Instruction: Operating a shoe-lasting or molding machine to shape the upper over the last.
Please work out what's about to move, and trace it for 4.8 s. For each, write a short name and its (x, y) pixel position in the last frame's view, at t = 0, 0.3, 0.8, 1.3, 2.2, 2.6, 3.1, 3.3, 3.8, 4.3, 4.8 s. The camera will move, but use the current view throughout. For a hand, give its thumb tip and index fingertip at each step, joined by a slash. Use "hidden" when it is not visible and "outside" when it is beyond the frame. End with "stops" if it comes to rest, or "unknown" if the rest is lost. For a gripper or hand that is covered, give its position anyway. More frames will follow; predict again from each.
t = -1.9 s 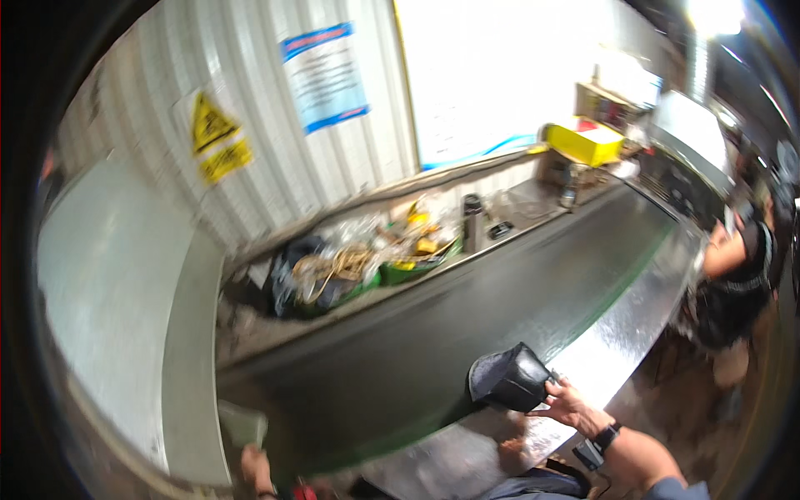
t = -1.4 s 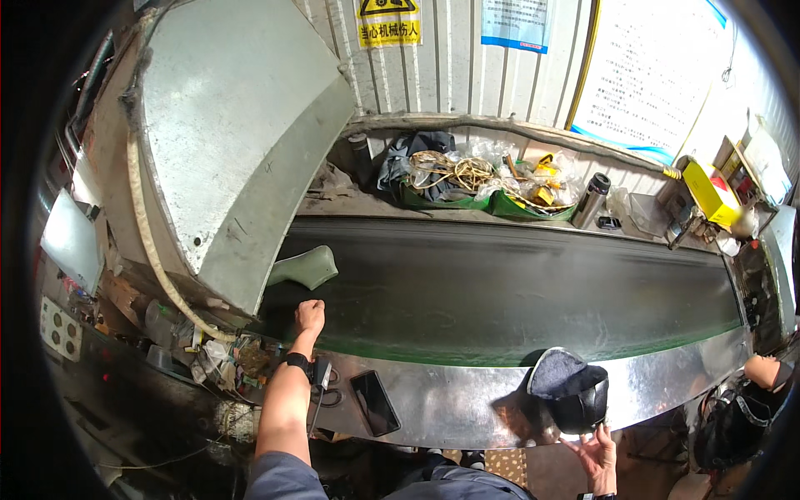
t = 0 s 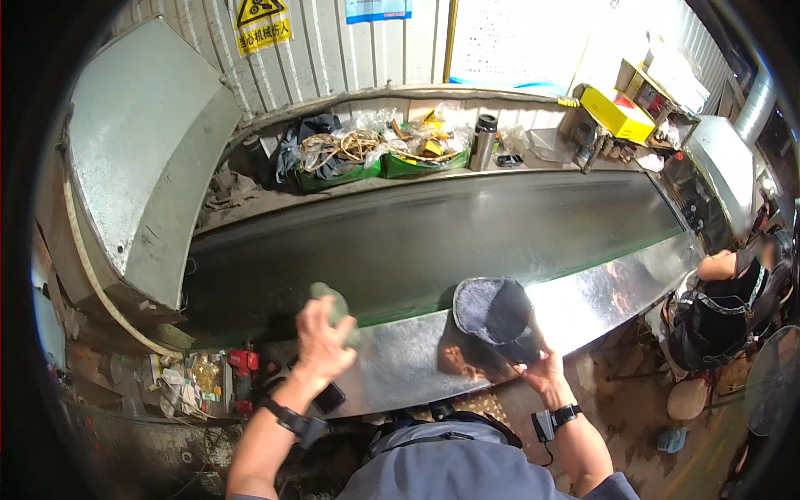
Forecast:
black leather shoe upper: (496, 322) (496, 323) (432, 358) (449, 381) outside hidden hidden hidden hidden hidden hidden
green plastic shoe last: (332, 312) (421, 352) (447, 377) (466, 398) outside hidden hidden hidden hidden hidden hidden
left hand: (346, 348)/(348, 325) (458, 409)/(465, 399) (396, 315)/(389, 320) (424, 345)/(395, 345) outside/(278, 496) unknown
right hand: (544, 335)/(529, 332) (549, 334)/(533, 336) (457, 422)/(468, 390) (473, 430)/(482, 381) (368, 488)/(357, 477) outside outside outside outside outside (288, 486)/(282, 461)

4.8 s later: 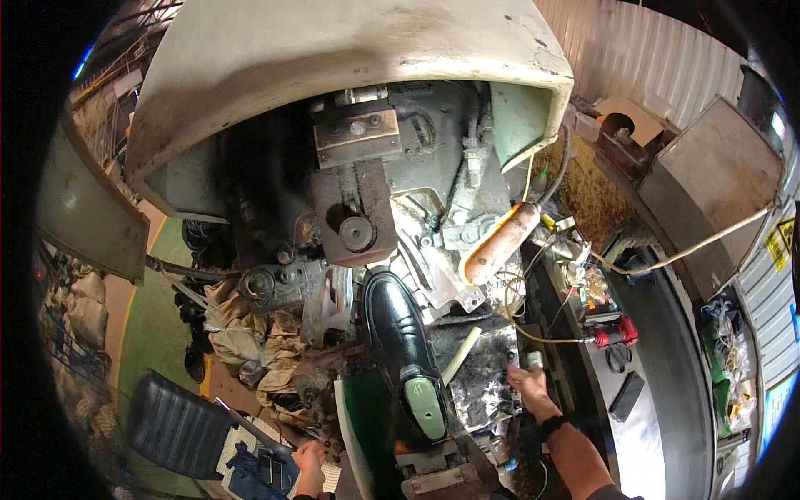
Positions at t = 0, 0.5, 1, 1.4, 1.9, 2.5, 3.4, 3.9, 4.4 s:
black leather shoe upper: (401, 344) (401, 344) (401, 344) (401, 344) (401, 344) (401, 344) (401, 344) (422, 348) (415, 391)
green plastic shoe last: (422, 401) (422, 401) (422, 401) (422, 401) (422, 401) (422, 401) (422, 401) (437, 388) (470, 413)
left hand: (314, 442)/(312, 441) (344, 454)/(344, 449) (366, 395)/(346, 373) (437, 392)/(382, 358) (437, 394)/(382, 360) (446, 398)/(407, 355) (454, 390)/(431, 347) (402, 372)/(403, 346) (380, 361)/(367, 339)
right hand: (516, 374)/(529, 364) (516, 427)/(517, 424) (492, 383)/(491, 375) (479, 386)/(486, 385) (456, 374)/(452, 353) (433, 364)/(426, 350) (456, 369)/(450, 341) (424, 406)/(456, 355) (452, 461)/(470, 399)

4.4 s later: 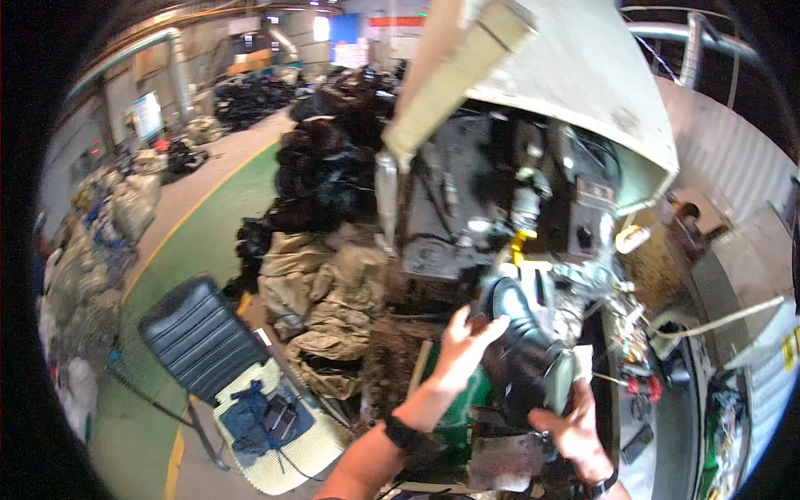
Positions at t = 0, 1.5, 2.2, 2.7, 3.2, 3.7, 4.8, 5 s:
black leather shoe upper: hidden (700, 393) (691, 373) (650, 489) (650, 489) outside (621, 499) outside
green plastic shoe last: hidden (667, 342) (667, 342) (664, 353) (685, 385) (672, 477) outside outside
left hand: (501, 319)/(485, 305) (619, 465)/(606, 465) (667, 390)/(671, 380) (653, 362)/(661, 337) (666, 387)/(682, 380) (639, 490)/(651, 494) (651, 465)/(644, 464) (637, 471)/(628, 470)
right hand: (534, 417)/(559, 368) outside/(617, 499) outside outside outside outside outside outside

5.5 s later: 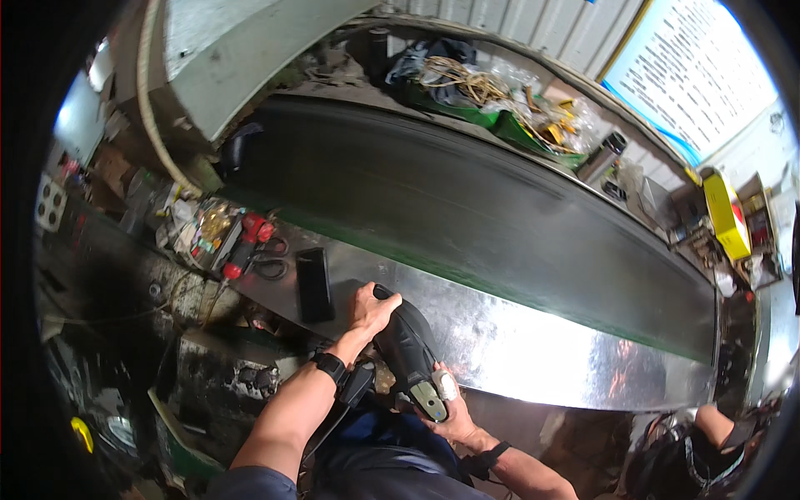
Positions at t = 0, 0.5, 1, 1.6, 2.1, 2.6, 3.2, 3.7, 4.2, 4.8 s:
black leather shoe upper: (408, 346) (290, 413) (150, 475) (134, 454) (140, 454) (135, 456) (139, 465) stops
green plastic shoe last: (426, 396) (318, 491) outside (145, 486) (153, 486) (150, 489) stops
left hand: (399, 296)/(382, 294) (246, 344)/(241, 344) (135, 475)/(137, 458) (146, 461)/(144, 447) (158, 458)/(157, 449) (152, 456)/(155, 444) (263, 498)/(283, 497) outside (162, 464)/(133, 471) (163, 469)/(137, 469)
right hand: (417, 415)/(433, 370) (321, 385)/(322, 370) (160, 445)/(165, 447) (146, 425)/(151, 430) (147, 425)/(149, 426) (144, 422)/(147, 425) (210, 391)/(225, 384) (177, 390)/(186, 384) (178, 436)/(185, 426) (179, 438)/(184, 427)

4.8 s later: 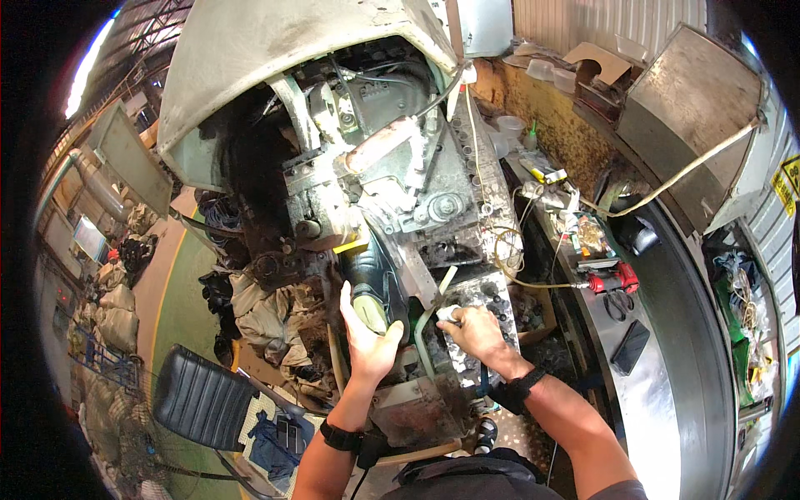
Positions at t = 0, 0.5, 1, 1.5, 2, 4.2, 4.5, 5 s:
black leather shoe upper: (641, 237) (641, 237) (641, 237) (641, 237) (641, 237) (641, 237) (684, 272) (689, 372)
left hand: (397, 325)/(349, 284) (327, 273)/(358, 271) (347, 286)/(379, 286) (348, 302)/(374, 277) (355, 333)/(346, 317) (606, 355)/(603, 351) (648, 289)/(657, 262) (665, 254)/(666, 247)
right hand: (439, 324)/(451, 323) (440, 318)/(458, 324) (446, 311)/(463, 319) (463, 303)/(471, 314) (369, 356)/(415, 292) (616, 429)/(625, 421) (624, 446)/(636, 436) (677, 393)/(668, 406)

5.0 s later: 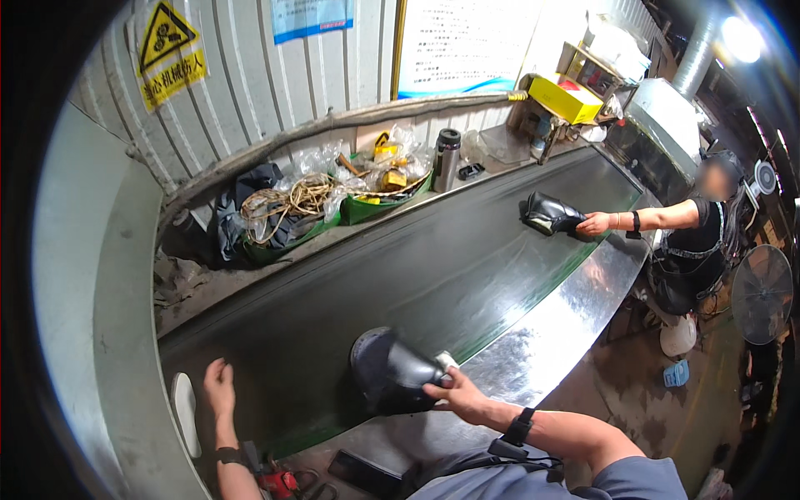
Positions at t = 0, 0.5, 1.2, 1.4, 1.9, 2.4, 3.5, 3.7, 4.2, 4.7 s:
black leather shoe upper: (396, 372) (408, 360) (408, 360) (401, 354) (493, 342) (487, 418) (465, 409) (461, 413) (476, 487) outside
green plastic shoe last: (186, 414) (190, 404) (207, 412) (231, 403) (426, 425) (431, 444) hidden hidden outside hidden
left hand: (228, 370)/(220, 364) (197, 414)/(177, 424) (233, 442)/(197, 425) (248, 441)/(216, 409) (428, 436)/(423, 419) (425, 400)/(446, 389) (443, 406)/(417, 417) (440, 402)/(412, 414) (425, 499)/outside unknown
right hand: (426, 387)/(434, 371) (448, 310)/(446, 288) (448, 343)/(472, 323) (432, 367)/(455, 342) (517, 345)/(515, 331) (546, 427)/(539, 404) (530, 458)/(508, 426) (536, 456)/(509, 422) (491, 478)/(476, 450) outside

